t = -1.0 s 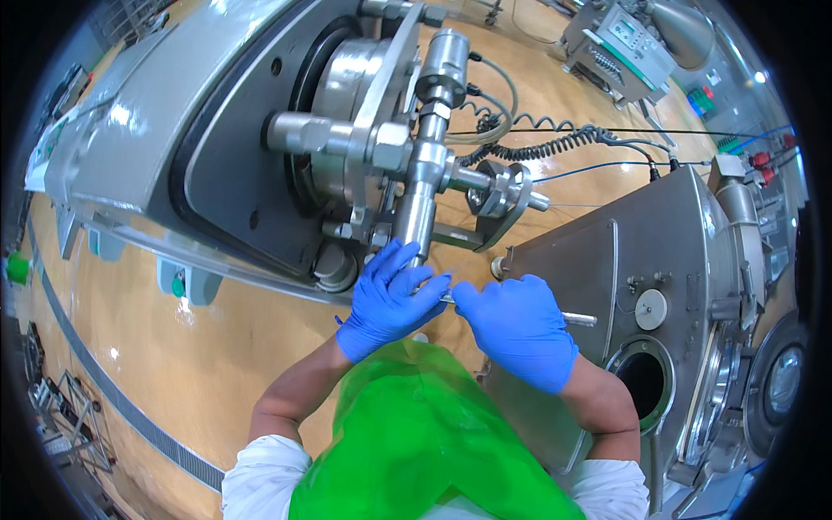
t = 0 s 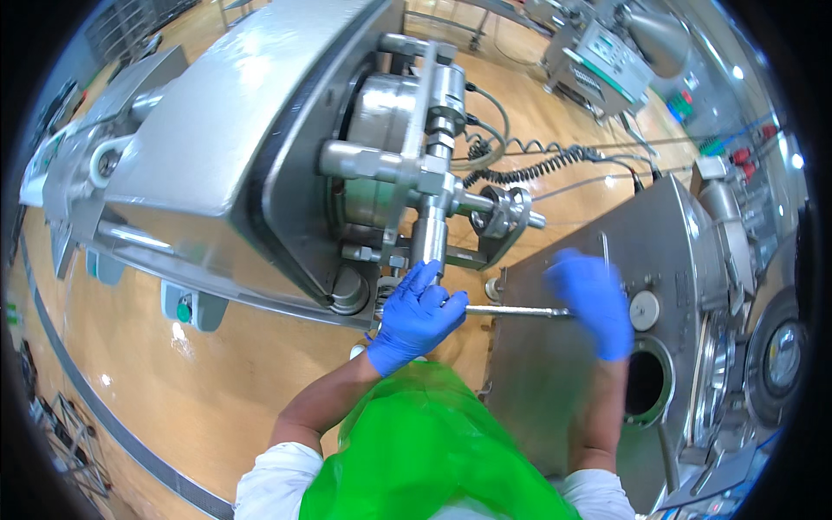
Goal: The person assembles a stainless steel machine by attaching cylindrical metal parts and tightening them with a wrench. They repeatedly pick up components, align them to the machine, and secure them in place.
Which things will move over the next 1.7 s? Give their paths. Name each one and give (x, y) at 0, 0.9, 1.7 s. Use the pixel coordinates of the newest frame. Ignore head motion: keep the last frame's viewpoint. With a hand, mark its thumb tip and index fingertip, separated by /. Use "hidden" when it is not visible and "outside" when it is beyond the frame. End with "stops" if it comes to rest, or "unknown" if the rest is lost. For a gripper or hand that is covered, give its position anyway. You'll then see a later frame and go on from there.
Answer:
flat steel wrench: (501, 311) (547, 363) (386, 396)
left hand: (456, 309)/(461, 302) (482, 348)/(476, 339) (358, 406)/(349, 394)
right hand: (754, 307)/(743, 264) (747, 311)/(733, 275) (467, 355)/(472, 343)

